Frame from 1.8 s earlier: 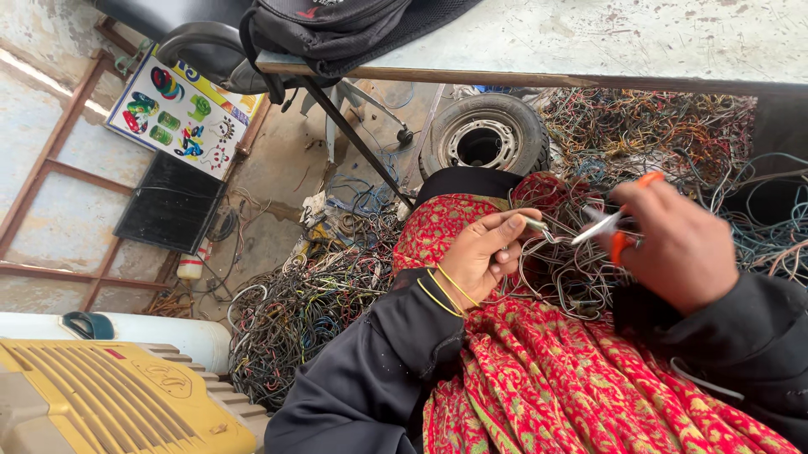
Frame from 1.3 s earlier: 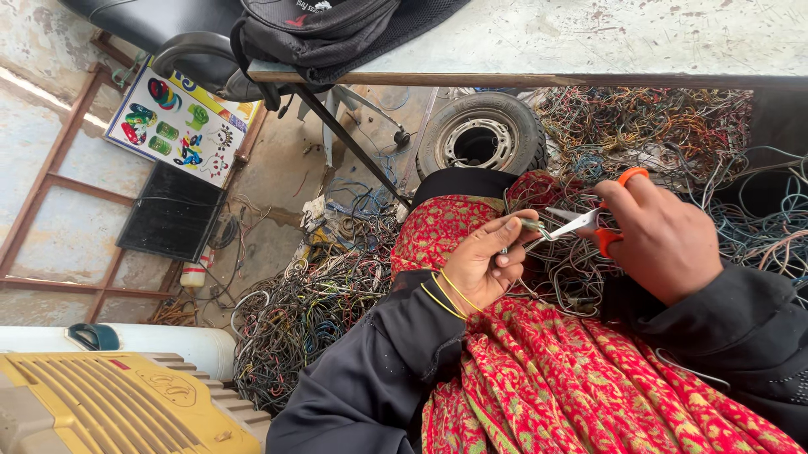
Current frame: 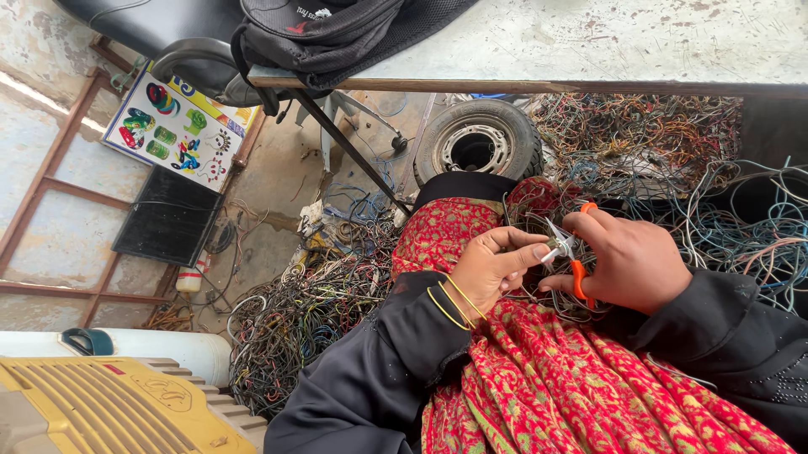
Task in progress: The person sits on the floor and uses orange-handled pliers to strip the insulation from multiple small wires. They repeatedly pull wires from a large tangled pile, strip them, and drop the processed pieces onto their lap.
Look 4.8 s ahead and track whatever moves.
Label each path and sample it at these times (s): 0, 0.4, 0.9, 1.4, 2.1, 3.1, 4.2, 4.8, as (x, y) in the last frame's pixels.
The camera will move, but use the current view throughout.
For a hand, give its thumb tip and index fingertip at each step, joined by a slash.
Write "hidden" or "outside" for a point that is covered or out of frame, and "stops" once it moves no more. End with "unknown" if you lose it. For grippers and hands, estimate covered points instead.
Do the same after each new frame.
orange-handled scissors: (571, 250) (566, 247) (566, 253) (564, 243) (593, 257) (667, 204) (567, 247) (551, 263)
short grey-green cable piece: (543, 250) (539, 243) (543, 253) (479, 206) hidden hidden hidden hidden
flat grey cable piece: hidden hidden hidden hidden hidden hidden (504, 248) (516, 218)
tangled bundle of thin wires: (558, 275) (558, 275) (558, 275) (558, 275) hidden (572, 249) (529, 229) (538, 217)
left hand: (537, 249)/(541, 242) (529, 245)/(534, 241) (539, 254)/(543, 251) (479, 202)/(497, 194) unknown
right hand: (549, 289)/(571, 229) (559, 261)/(576, 245) (550, 269)/(568, 241) (553, 270)/(569, 230) (576, 254)/(585, 224) (602, 229)/(643, 158) (531, 268)/(535, 223) (534, 275)/(541, 251)

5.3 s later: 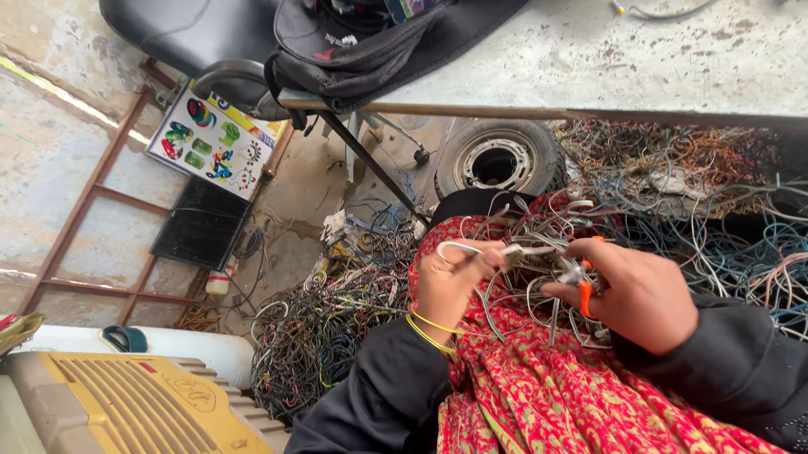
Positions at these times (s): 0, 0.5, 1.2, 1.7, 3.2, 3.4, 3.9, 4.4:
orange-handled scissors: (579, 275) (561, 285) (562, 278) (561, 284) (573, 257) (574, 258) (573, 265) (587, 251)
flat grey cable piece: (477, 250) (489, 266) (500, 273) (517, 289) (532, 277) (537, 275) (535, 274) (490, 210)
left hand: (497, 259)/(502, 251) (509, 274)/(511, 263) (518, 277)/(522, 258) (523, 288)/(526, 273) (515, 269)/(531, 271) (520, 274)/(535, 278) (520, 275)/(536, 277) (481, 215)/(497, 206)
right hand: (544, 296)/(569, 254) (546, 324)/(581, 285) (545, 320)/(583, 276) (547, 325)/(575, 278) (579, 262)/(581, 233) (583, 259)/(583, 236) (587, 268)/(594, 262) (593, 270)/(592, 230)

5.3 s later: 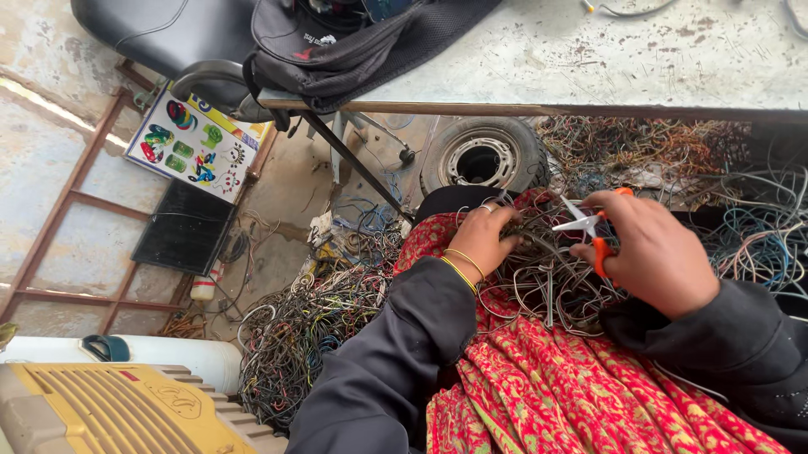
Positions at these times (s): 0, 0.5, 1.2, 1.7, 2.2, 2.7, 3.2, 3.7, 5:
orange-handled scissors: (592, 226) (603, 226) (578, 250) (564, 269) (555, 272) (549, 293) (545, 285) (539, 300) (549, 264)
looped grey cable piece: hidden (540, 242) (524, 232) (540, 246) (533, 247) (538, 269) (521, 263) (524, 280) (537, 270)
tangled bundle of thin wires: (549, 259) (561, 268) (508, 238) stops
left hand: (520, 239)/(517, 220) (532, 244)/(535, 223) (503, 243)/(512, 230) (514, 251)/(526, 242) (511, 255)/(522, 247) (516, 279)/(525, 274) (502, 273)/(511, 269) (504, 289)/(509, 289) (509, 266)/(510, 262)
right hand: (576, 251)/(593, 201) (575, 244)/(596, 202) (562, 280)/(578, 241) (546, 321)/(560, 253) (538, 294)/(555, 263) (524, 324)/(536, 258) (531, 300)/(546, 279) (520, 333)/(531, 273) (532, 289)/(554, 238)

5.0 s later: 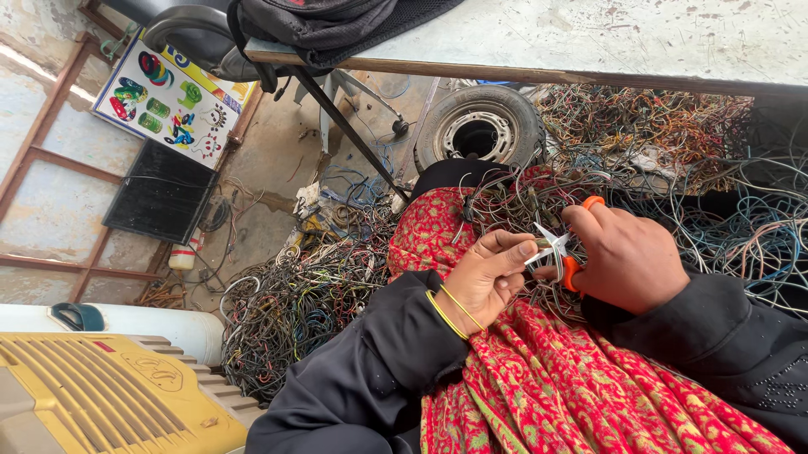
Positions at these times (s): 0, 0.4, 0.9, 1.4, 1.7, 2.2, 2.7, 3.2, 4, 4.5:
orange-handled scissors: (564, 245) (566, 242) (565, 247) (566, 246) (588, 228) (658, 207) (649, 205) (616, 224) (582, 233) (614, 219)
looped grey cable piece: (553, 251) (551, 249) (551, 252) (564, 243) (532, 232) hidden hidden hidden hidden hidden
tangled bundle of thin wires: (528, 212) (528, 212) (528, 212) (528, 212) (528, 212) (528, 212) (528, 212) (551, 240) (532, 242) (549, 231)
left hand: (523, 245)/(524, 242) (521, 242)/(522, 239) (521, 246)/(522, 243) (528, 246)/(532, 242) (502, 230)/(525, 225) (505, 210)/(514, 203) (484, 190)/(477, 168) (495, 199)/(501, 204) (475, 212)/(463, 202) (473, 187)/(477, 170)
right hand: (544, 270)/(571, 217) (555, 261)/(573, 215) (567, 261)/(585, 239) (553, 264)/(571, 244) (590, 237)/(583, 206) (610, 209)/(635, 164) (592, 223)/(613, 183) (569, 243)/(582, 196) (560, 259)/(571, 220) (581, 229)/(595, 189)

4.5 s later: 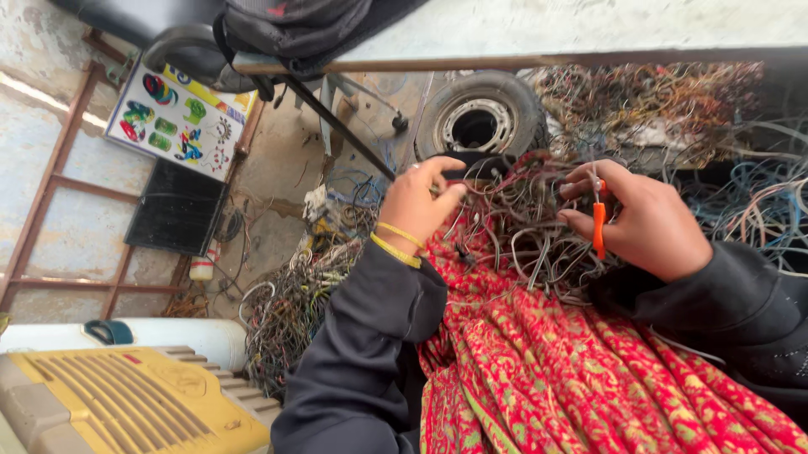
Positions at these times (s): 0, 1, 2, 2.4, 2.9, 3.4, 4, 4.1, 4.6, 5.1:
orange-handled scissors: (598, 208) (710, 137) (638, 227) (588, 224) (592, 230) (603, 196) (590, 250) (587, 252) (586, 272) (575, 269)
grey cable piece with teal core: hidden hidden (479, 186) (520, 212) (519, 205) (545, 196) (566, 205) (566, 210) (568, 234) (539, 227)
tangled bundle of thin wires: (528, 227) (568, 211) (571, 231) stops
left hand: (459, 188)/(461, 170) (570, 257)/(567, 243) (502, 200)/(519, 181) (529, 213)/(535, 199) (537, 212)/(548, 189) (528, 206)/(532, 191) (522, 205)/(538, 193) (527, 210)/(542, 197) (534, 235)/(545, 226) (524, 236)/(532, 235)
right hand: (566, 221)/(578, 180) (647, 150)/(653, 133) (584, 247)/(597, 226) (565, 248)/(582, 196) (568, 243)/(580, 204) (584, 216)/(613, 180) (553, 298)/(560, 231) (553, 305)/(559, 237) (564, 332)/(561, 271) (554, 312)/(577, 295)

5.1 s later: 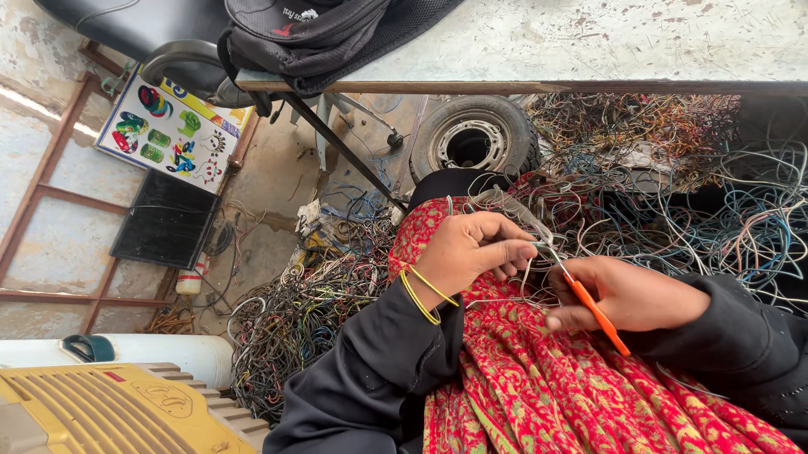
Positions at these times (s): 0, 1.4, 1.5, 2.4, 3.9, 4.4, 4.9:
orange-handled scissors: (574, 284) (587, 242) (589, 236) (655, 228) (678, 156) (637, 181) (584, 236)
grey cable piece with teal core: (540, 242) (554, 231) (556, 225) hidden hidden hidden hidden
tangled bundle of thin wires: (540, 224) (540, 224) (540, 224) (540, 224) (572, 250) (568, 249) (527, 233)
pale curved cable piece: hidden hidden hidden hidden hidden (553, 193) (467, 168)
left hand: (526, 251)/(533, 250) (536, 238)/(548, 224) (533, 228)/(549, 216) (756, 161)/(784, 120) (570, 189)/(551, 185) (566, 210)/(570, 193) (482, 196)/(485, 184)
right hand: (554, 326)/(576, 310) (563, 257)/(603, 245) (565, 251)/(603, 240) (655, 201)/(683, 181) (655, 192)/(632, 158) (625, 213)/(596, 178) (580, 279)/(565, 239)

